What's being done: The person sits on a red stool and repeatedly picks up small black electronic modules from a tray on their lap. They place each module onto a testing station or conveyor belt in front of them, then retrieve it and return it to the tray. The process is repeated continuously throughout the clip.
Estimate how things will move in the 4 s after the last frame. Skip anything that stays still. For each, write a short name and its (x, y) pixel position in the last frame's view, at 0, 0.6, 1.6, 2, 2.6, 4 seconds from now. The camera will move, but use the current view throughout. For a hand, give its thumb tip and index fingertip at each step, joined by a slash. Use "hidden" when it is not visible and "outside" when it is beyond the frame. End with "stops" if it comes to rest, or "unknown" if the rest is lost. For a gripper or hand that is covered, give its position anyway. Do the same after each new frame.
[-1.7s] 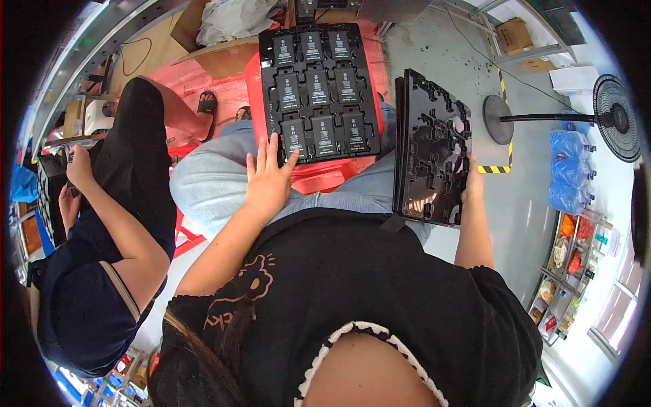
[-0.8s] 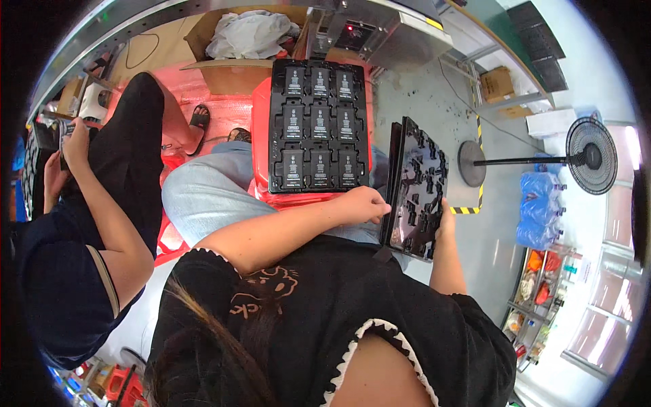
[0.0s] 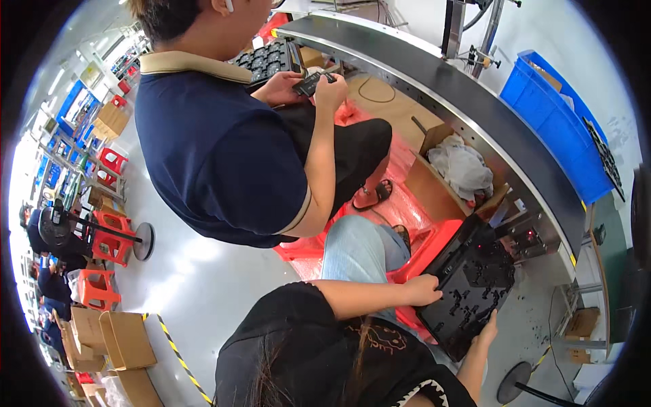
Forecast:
stack of black plastic trays: (468, 287) (464, 275) (467, 268) (460, 275) stops
left hand: (442, 295)/(432, 292) (430, 287)/(424, 277) (439, 283)/(435, 262) (425, 251)/(422, 226) (402, 226)/(391, 221) (382, 218)/(375, 218)
right hand: (496, 308)/(487, 311) (483, 305)/(489, 313) (475, 310)/(477, 323) (487, 316)/(488, 327) (475, 349)/(487, 356) (476, 318)/(477, 320)

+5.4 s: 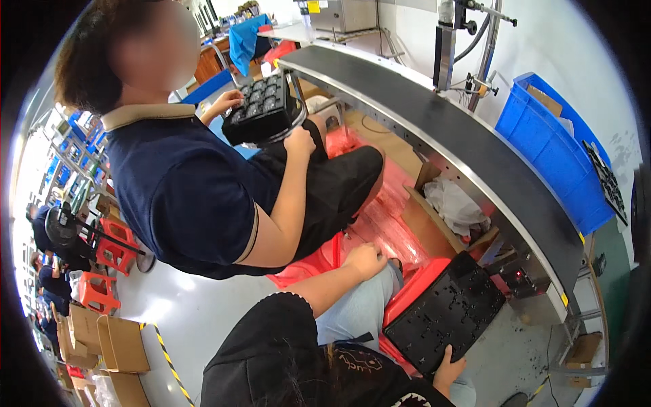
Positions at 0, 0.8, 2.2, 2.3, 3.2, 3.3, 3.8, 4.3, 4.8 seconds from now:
left hand: (384, 257)/(378, 256) (384, 260)/(377, 257) (382, 260)/(375, 258) (381, 257)/(377, 252) outside outside (441, 303)/(447, 307) (395, 278)/(388, 267) (396, 278)/(389, 267)
right hand: (449, 347)/(461, 352) (464, 346)/(461, 358) (464, 345)/(460, 356) (463, 344)/(461, 358) (456, 340)/(456, 354) (455, 340)/(456, 354) (455, 342)/(457, 355) (458, 341)/(467, 330) (484, 149)/(493, 125)

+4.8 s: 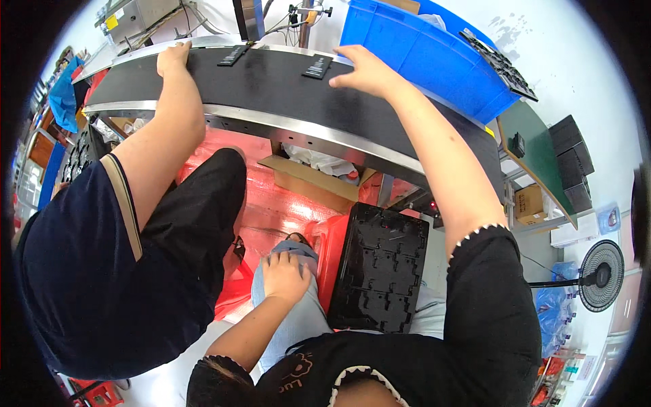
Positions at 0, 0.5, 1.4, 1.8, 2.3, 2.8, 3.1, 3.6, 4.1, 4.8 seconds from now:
stack of black plastic trays: (379, 269) (379, 269) (379, 269) (379, 269) (379, 269) (379, 269) (379, 269) (379, 269) (378, 272) (371, 282)
black phone battery: (317, 67) (358, 79) (368, 228) stops
black phone battery: (233, 55) (233, 55) (233, 55) (233, 55) (416, 97) (415, 241) (414, 240) (418, 253) stops
black phone battery: hidden (336, 88) (336, 88) (336, 88) (336, 88) (380, 87) (479, 189) (395, 236) (394, 247) (394, 247)
black phone battery: hidden hidden (239, 67) (239, 67) (239, 67) (239, 67) (239, 67) (239, 67) (239, 67) (422, 105)
left hand: (305, 267)/(292, 259) (302, 267)/(289, 260) (318, 263)/(315, 249) (361, 260)/(364, 239) (322, 79)/(345, 43) (351, 87)/(357, 63) (405, 182)/(429, 133) (379, 252)/(389, 222) (361, 253)/(353, 227) (369, 264)/(380, 243)
right hand: (332, 85)/(335, 51) (363, 91)/(358, 64) (373, 237)/(370, 206) (421, 141)/(420, 117) (414, 114)/(420, 76) (403, 257)/(408, 226) (410, 249)/(405, 231) (401, 249)/(402, 231) (398, 294)/(413, 279) (426, 293)/(429, 270)

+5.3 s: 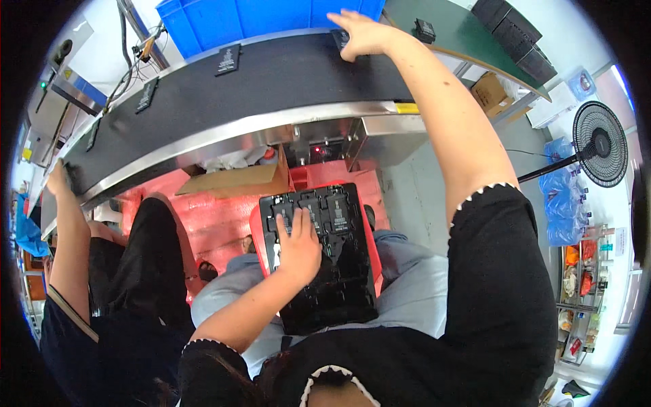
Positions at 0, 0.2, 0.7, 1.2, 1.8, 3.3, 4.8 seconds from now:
black phone battery: (341, 41) (374, 49) (350, 239) (318, 262) stops
black phone battery: (228, 59) (228, 59) (250, 156) (286, 261) (292, 266) stops
black phone battery: (146, 95) (146, 95) (146, 95) (146, 95) (326, 40) (341, 257) (341, 257)
black phone battery: (93, 134) (93, 134) (93, 134) (93, 134) (93, 134) (301, 308) (297, 309)
black phone battery: hidden hidden hidden hidden (134, 103) hidden (353, 298)
left hand: (315, 244)/(310, 225) (323, 205)/(328, 184) (304, 60)/(299, 19) (289, 282)/(292, 233) (262, 203)/(269, 170) (297, 318)/(298, 297) (306, 187)/(301, 98)
right hand: (348, 50)/(330, 11) (372, 58)/(355, 29) (346, 255)/(325, 199) (343, 204)/(337, 189) (336, 56)/(324, 29) (354, 136)/(357, 97) (363, 307)/(345, 284)

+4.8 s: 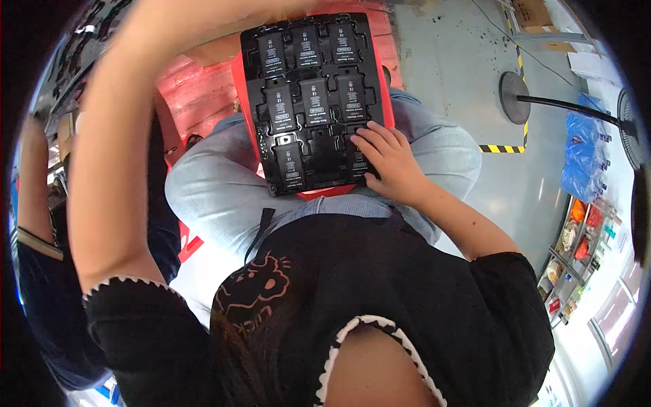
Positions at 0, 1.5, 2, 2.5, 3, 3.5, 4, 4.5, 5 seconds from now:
single black plastic tray: hidden (289, 112) (322, 105) (325, 102) (319, 97) stops
black phone battery: hidden hidden hidden hidden hidden hidden (311, 27) (319, 44) (312, 40)
right hand: (371, 172)/(353, 138) (320, 131)/(318, 101) (347, 129)/(353, 99) (352, 136)/(358, 106) outside unknown

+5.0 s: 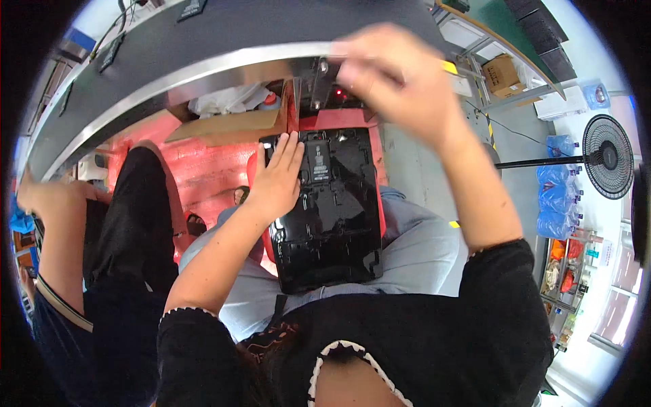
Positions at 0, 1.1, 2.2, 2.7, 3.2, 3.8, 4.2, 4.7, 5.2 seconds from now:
black phone battery: (192, 7) (351, 154) stops
black phone battery: (111, 52) (314, 2) (298, 213) stops
black phone battery: (65, 98) hidden outside (364, 195) (358, 207) stops
black phone battery: hidden (122, 40) (122, 40) (244, 142) (328, 212) stops
black phone battery: hidden hidden (113, 37) (113, 37) (113, 37) (113, 37) (113, 37) (251, 191) (332, 263)
black phone battery: hidden hidden (132, 47) (132, 47) (132, 47) (132, 47) (132, 47) (213, 75) (275, 105)
left hand: (295, 182)/(300, 146) (291, 12)/outside (246, 110)/(257, 73) outside (322, 231)/(333, 182) (326, 227)/(334, 188) (265, 150)/(273, 127) (227, 4)/outside (269, 114)/(259, 25)
right hand: (344, 80)/(338, 50) (355, 174)/(350, 141) (356, 1)/outside (365, 220)/(347, 163) (363, 190)/(360, 164) (358, 165)/(352, 132) (324, 8)/outside (360, 0)/outside (341, 269)/(322, 244)

